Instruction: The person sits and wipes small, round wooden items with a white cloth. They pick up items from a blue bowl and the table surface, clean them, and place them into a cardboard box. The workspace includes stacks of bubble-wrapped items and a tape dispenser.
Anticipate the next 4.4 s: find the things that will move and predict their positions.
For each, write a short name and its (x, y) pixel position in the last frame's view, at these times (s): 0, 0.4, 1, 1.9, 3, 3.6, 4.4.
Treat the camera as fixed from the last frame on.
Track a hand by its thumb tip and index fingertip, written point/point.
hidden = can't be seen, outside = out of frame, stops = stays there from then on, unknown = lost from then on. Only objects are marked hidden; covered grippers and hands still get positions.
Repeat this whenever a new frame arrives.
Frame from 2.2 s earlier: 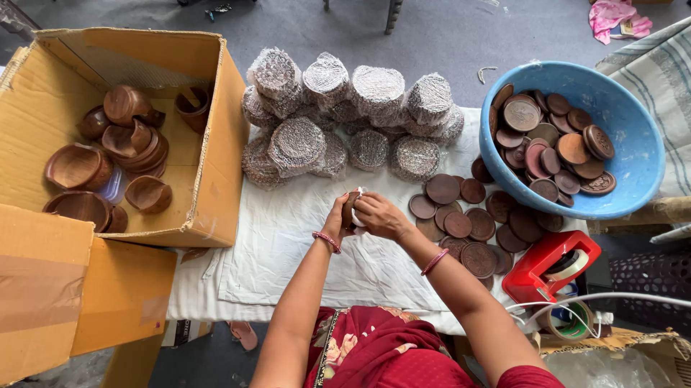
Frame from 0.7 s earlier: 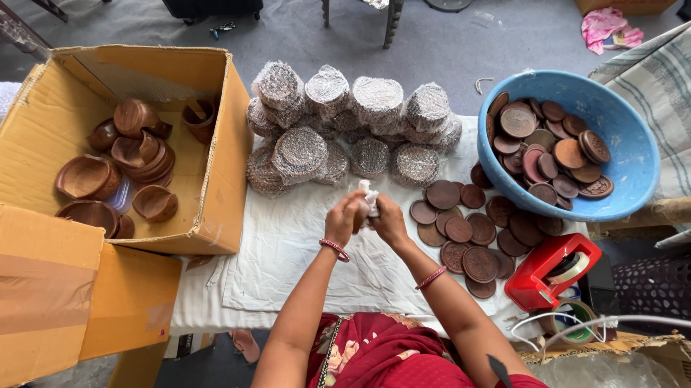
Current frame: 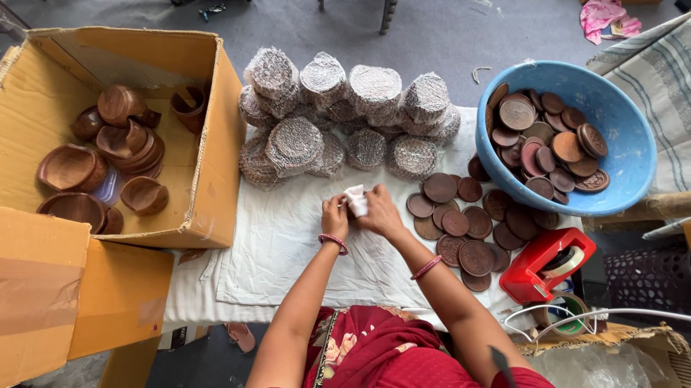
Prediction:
round wooden coaster holder: (351, 211) (362, 209) (379, 206) (378, 202) (359, 219) (361, 215) (361, 213)
small white wiping cloth: (356, 199) (358, 201) (360, 203) (364, 201) (361, 228) (370, 194) (366, 193)
left hand: (344, 203)/(344, 195) (392, 197)/(402, 183) outside outside/(478, 382) (364, 199)/(373, 203) (362, 196)/(366, 190) (363, 206)/(360, 188)
right hand: (361, 214)/(367, 197) (360, 223)/(355, 212) (360, 220)/(365, 212) (354, 215)/(366, 201) (350, 246)/(352, 231) (371, 223)/(365, 212) (361, 207)/(367, 188)

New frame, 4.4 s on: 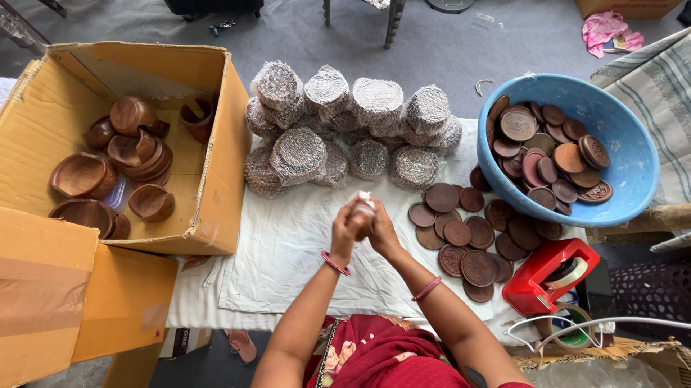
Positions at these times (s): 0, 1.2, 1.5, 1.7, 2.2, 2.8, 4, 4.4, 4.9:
round wooden coaster holder: (360, 221) (359, 215) (364, 213) (361, 214) (370, 220) (366, 234) (354, 230) (357, 223) (356, 222)
small white wiping cloth: (365, 202) (373, 195) (372, 192) (375, 196) (371, 194) (363, 208) (365, 212) (371, 210) (372, 216)
left hand: (362, 214)/(359, 196) (366, 208)/(359, 188) (372, 209)/(365, 188) (364, 213)/(355, 188) (365, 226)/(360, 192) (381, 225)/(370, 213) (345, 206)/(363, 209) stops
right hand: (361, 215)/(366, 196) (367, 209)/(368, 209) (367, 206)/(362, 207) (371, 208)/(371, 206) (379, 203)/(379, 193) (376, 216)/(374, 207) (361, 248)/(359, 226) (354, 244)/(365, 229) (369, 239)/(349, 230)

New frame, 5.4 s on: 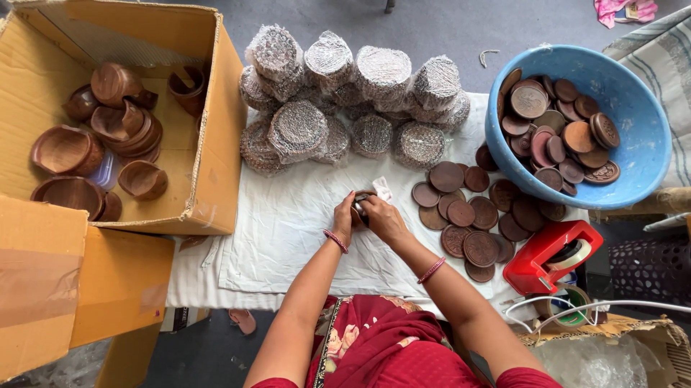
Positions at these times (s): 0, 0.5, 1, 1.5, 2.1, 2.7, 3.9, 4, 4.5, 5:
round wooden coaster holder: (363, 206) (362, 206) (364, 208) (364, 212) (364, 212) (367, 213) (372, 215) (374, 210) (381, 211) (380, 216)
small white wiping cloth: (381, 191) (370, 208) (378, 208) (364, 217) (382, 202) (381, 212) (390, 182) (393, 188) (388, 175) (392, 178)
left hand: (351, 193)/(363, 196) (345, 195)/(360, 198) (350, 193)/(364, 199) (350, 196)/(365, 199) (352, 199)/(362, 195) (357, 198)/(367, 196) (368, 199)/(375, 194) (368, 199)/(375, 193) (372, 194)/(381, 187) (369, 186)/(376, 181)
right hand: (366, 214)/(363, 205) (348, 221)/(350, 211) (356, 217)/(352, 207) (369, 217)/(371, 215) (373, 211)/(377, 204) (374, 212)/(384, 207) (385, 200)/(379, 192) (386, 201)/(386, 194) (387, 191)/(384, 178) (383, 201)/(380, 191)

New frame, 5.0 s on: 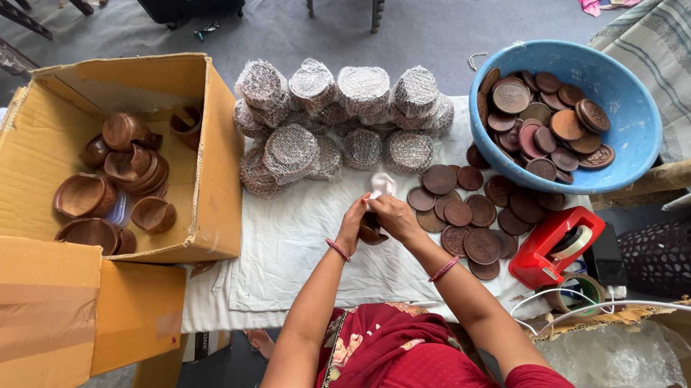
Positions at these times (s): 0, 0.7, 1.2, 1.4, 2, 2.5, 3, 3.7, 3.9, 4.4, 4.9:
round wooden coaster holder: (371, 226) (366, 214) (364, 212) (365, 214) (364, 217) (366, 222) (364, 227) (360, 212) (360, 212) (362, 214) (352, 231)
small white wiping cloth: (381, 189) (385, 188) (381, 196) (375, 190) (377, 191) (390, 210) (382, 199) (397, 214) (391, 211) (386, 207) (348, 219)
left hand: (359, 198)/(368, 193) (372, 227)/(368, 201) (367, 227)/(359, 201) (367, 227)/(357, 199) (364, 230)/(361, 200) (368, 212)/(356, 202) (355, 216)/(358, 207) (355, 211)/(347, 196) (369, 231)/(361, 218) (377, 225)/(371, 219) (343, 215)/(355, 217)
right hand: (376, 211)/(371, 202) (380, 209)/(376, 195) (379, 209)/(374, 193) (374, 205)/(368, 197) (377, 210)/(370, 201) (381, 200)/(387, 205) (370, 234)/(361, 224) (396, 202)/(403, 205) (388, 218)/(390, 200) (390, 199)/(398, 190) (344, 219)/(347, 209)

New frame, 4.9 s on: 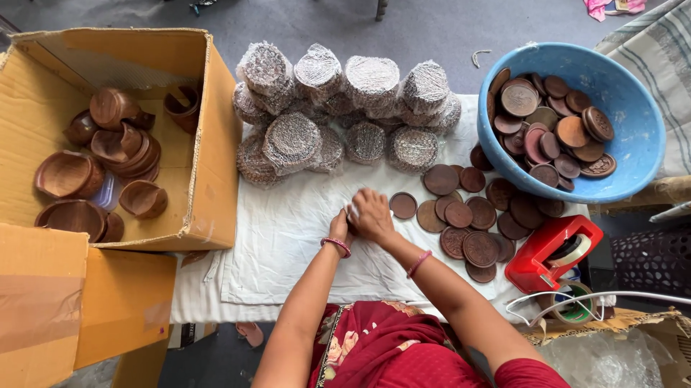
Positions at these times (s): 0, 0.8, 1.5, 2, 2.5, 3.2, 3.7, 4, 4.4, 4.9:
round wooden coaster holder: (354, 221) (363, 216) (361, 215) (360, 215) (352, 219) (360, 212) (363, 210) (353, 217) stops
small white wiping cloth: (352, 209) (382, 189) (341, 210) (350, 214) (358, 218) (378, 200) (364, 210) (355, 216) stops
left hand: (345, 204)/(356, 207) (332, 202)/(355, 208) (334, 205)/(353, 199) (335, 203)/(356, 207) (332, 202)/(356, 204) (332, 197)/(359, 200) (339, 203)/(356, 201) (341, 203)/(357, 201) (329, 203)/(357, 201) (324, 207)/(353, 209)
right hand: (348, 210)/(352, 199) (384, 171)/(395, 171) (340, 226)/(341, 205) (377, 203)/(376, 196) (346, 188)/(356, 180) (370, 165)/(371, 176) (335, 214)/(340, 205) (347, 192)/(353, 174) (344, 199)/(347, 197) (344, 214)/(345, 198)

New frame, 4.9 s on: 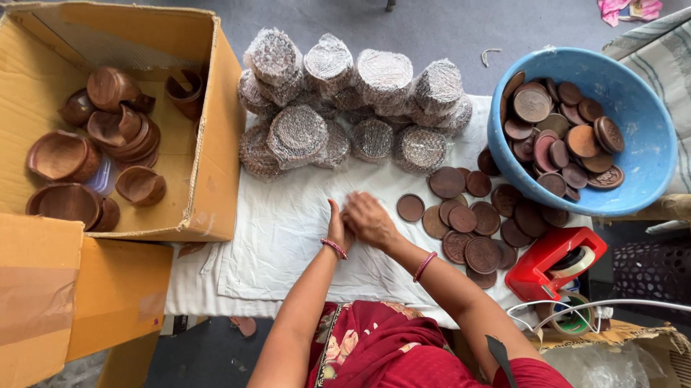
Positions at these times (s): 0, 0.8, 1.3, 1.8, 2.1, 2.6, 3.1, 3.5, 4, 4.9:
small white wiping cloth: (361, 220) (369, 215) (383, 212) hidden hidden hidden hidden hidden hidden (369, 199)
left hand: (329, 202)/(358, 206) (322, 201)/(365, 203) (321, 203)/(358, 198) (325, 201)/(361, 199) (325, 202)/(360, 196) (328, 200)/(358, 198) (340, 202)/(356, 197) (345, 199)/(362, 196) (346, 198)/(363, 194) (322, 200)/(359, 196)
right hand: (350, 212)/(353, 196) (362, 240)/(357, 230) (340, 217)/(344, 213) (353, 214)/(360, 197) (341, 199)/(345, 199) (359, 209)/(364, 187) (342, 205)/(348, 203) (343, 189)/(353, 190) (341, 195)/(349, 192) (341, 220)/(341, 215)

